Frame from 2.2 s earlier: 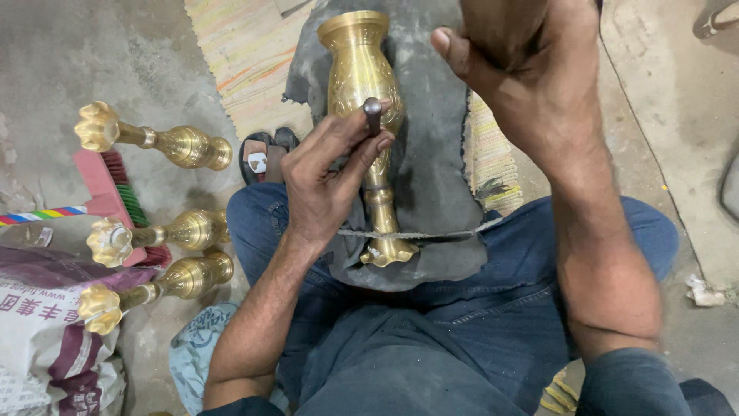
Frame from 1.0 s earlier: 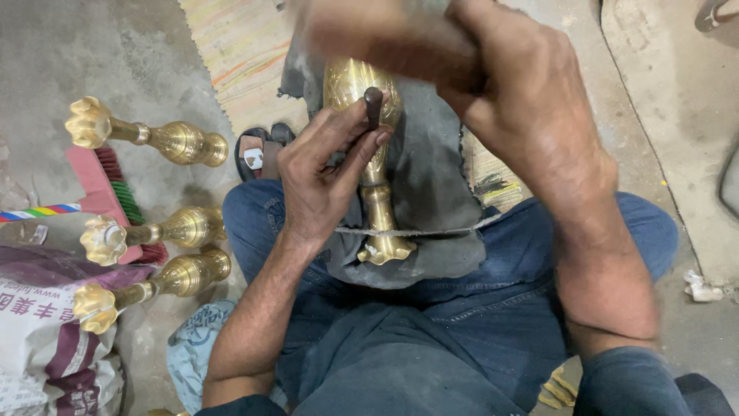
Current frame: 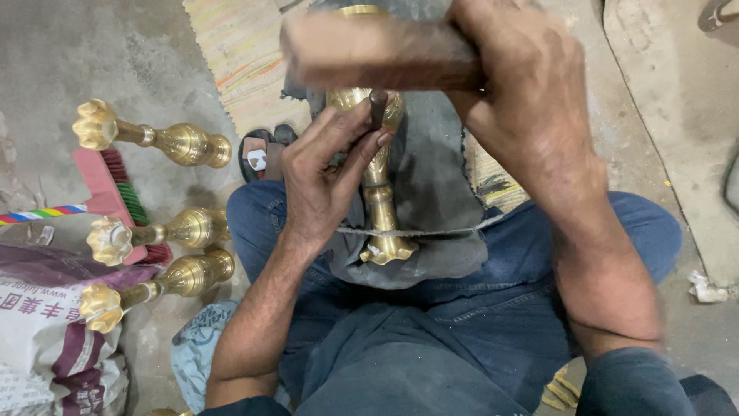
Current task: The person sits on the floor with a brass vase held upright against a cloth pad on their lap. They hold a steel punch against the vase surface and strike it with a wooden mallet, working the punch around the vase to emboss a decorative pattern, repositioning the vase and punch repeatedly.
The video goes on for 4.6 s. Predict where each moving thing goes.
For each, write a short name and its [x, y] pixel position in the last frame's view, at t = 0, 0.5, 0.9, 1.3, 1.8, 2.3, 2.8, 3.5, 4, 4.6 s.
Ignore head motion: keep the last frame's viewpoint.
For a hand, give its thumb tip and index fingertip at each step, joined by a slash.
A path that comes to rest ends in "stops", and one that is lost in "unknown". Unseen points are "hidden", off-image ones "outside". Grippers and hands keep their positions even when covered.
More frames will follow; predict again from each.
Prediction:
wooden mallet: [404, 54] [404, 42] [427, 34] [408, 53] [415, 66] [422, 67] [415, 60] [421, 40] [441, 43] [446, 56]
steel punch: [378, 110] [377, 109] [376, 110] [364, 115] [379, 112] [381, 114] [370, 120] [373, 111] [360, 111] [387, 108]
right hand: [458, 65]/[462, 39] [444, 72]/[448, 33] [443, 80]/[446, 24] [476, 71]/[473, 35] [478, 76]/[472, 45] [478, 68]/[479, 39] [482, 71]/[468, 27] [462, 77]/[472, 39] [484, 73]/[493, 36] [486, 67]/[497, 34]

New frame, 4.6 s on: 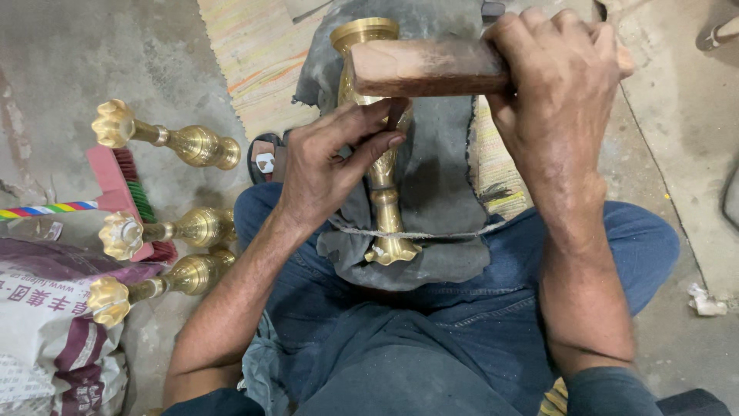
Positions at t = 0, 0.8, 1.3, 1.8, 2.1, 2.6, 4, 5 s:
wooden mallet: [453, 67] [437, 89] [440, 84] [446, 67] [448, 60] [430, 91] [462, 90] [434, 72]
steel punch: [395, 114] [389, 128] [392, 124] [394, 117] [394, 117] [389, 129] [375, 122] [366, 116]
left hand: [394, 141]/[388, 103] [392, 144]/[393, 118] [393, 146]/[393, 116] [391, 146]/[386, 105] [390, 147]/[388, 106] [389, 146]/[390, 120] [380, 148]/[376, 120] [371, 141]/[365, 108]
right hand: [491, 78]/[501, 47] [481, 96]/[482, 70] [482, 86]/[485, 56] [491, 88]/[494, 55] [477, 91]/[486, 53] [489, 90]/[491, 70] [507, 95]/[509, 69] [451, 91]/[474, 55]

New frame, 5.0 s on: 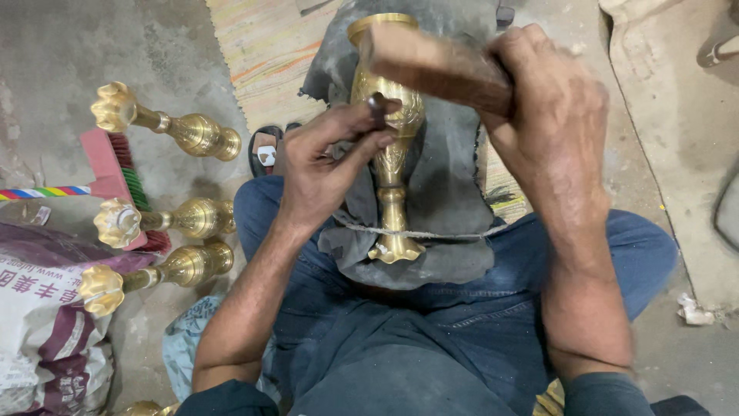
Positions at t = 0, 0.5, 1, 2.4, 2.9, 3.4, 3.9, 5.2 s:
wooden mallet: [450, 72] [402, 31] [446, 39] [464, 86] [488, 64] [478, 62] [466, 67] [482, 62]
steel punch: [379, 112] [324, 136] [410, 125] [417, 125] [421, 120] [422, 118] [422, 120] [418, 123]
left hand: [382, 138]/[379, 104] [345, 153]/[337, 124] [412, 158]/[402, 114] [409, 157]/[407, 124] [415, 156]/[409, 123] [415, 155]/[413, 123] [415, 155]/[414, 115] [410, 158]/[409, 117]
right hand: [466, 91]/[493, 56] [398, 121]/[414, 11] [435, 107]/[471, 51] [478, 93]/[502, 76] [491, 93]/[513, 78] [479, 104]/[506, 89] [500, 88]/[513, 71] [499, 92]/[515, 71]

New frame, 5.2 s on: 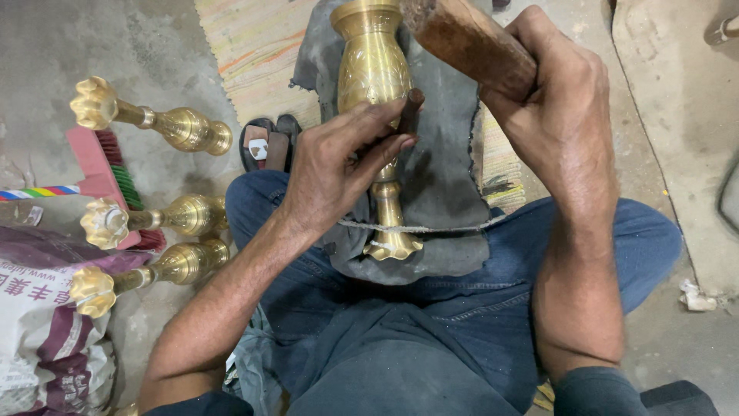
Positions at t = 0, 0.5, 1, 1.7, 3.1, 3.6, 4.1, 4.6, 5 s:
wooden mallet: [476, 46] [459, 83] [464, 56] [477, 46] [465, 55] [456, 77] [478, 45] [466, 66] [493, 47]
right hand: [494, 78]/[510, 54] [489, 85]/[500, 62] [494, 89]/[509, 66] [490, 76]/[510, 49] [498, 79]/[512, 60] [489, 91]/[496, 63] [497, 72]/[518, 58] [490, 80]/[507, 66] [486, 78]/[514, 56]

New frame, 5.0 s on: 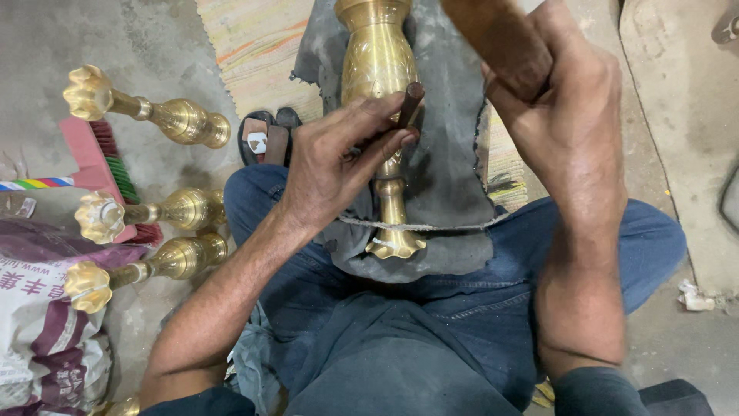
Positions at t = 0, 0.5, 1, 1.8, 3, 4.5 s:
wooden mallet: [503, 42] [459, 76] [506, 38] [502, 44] [448, 58] [446, 59]
steel punch: [410, 105] [407, 113] [410, 104] [404, 104] [393, 115] [383, 114]
left hand: [404, 142]/[403, 98] [407, 143]/[399, 103] [404, 142]/[398, 101] [401, 141]/[396, 102] [396, 143]/[385, 113] [393, 139]/[384, 105]
right hand: [495, 74]/[525, 52] [498, 94]/[513, 76] [482, 71]/[516, 31] [489, 82]/[524, 67] [488, 50]/[494, 32] [510, 65]/[503, 45]

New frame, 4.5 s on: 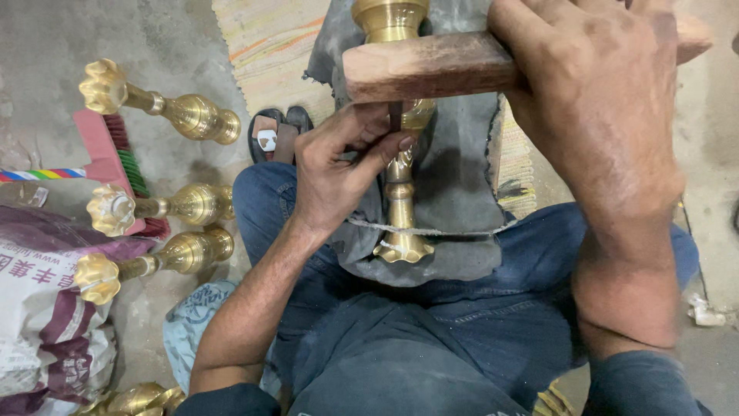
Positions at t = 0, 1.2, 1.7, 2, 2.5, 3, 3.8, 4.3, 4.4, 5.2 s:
wooden mallet: [462, 64] [471, 22] [454, 26] [464, 52] [464, 50] [450, 45] [451, 55] [444, 52] [443, 36] [441, 40]
steel punch: [395, 117] [393, 105] [392, 102] [394, 113] [391, 113] [385, 111] [388, 114] [383, 114] stops
right hand: [526, 72]/[520, 52] [535, 65]/[551, 29] [532, 52]/[535, 17] [534, 49]/[551, 22] [539, 61]/[536, 31] [525, 61]/[530, 34] [513, 44]/[541, 25] [510, 62]/[511, 29] [507, 59]/[527, 29] [509, 47]/[517, 20]

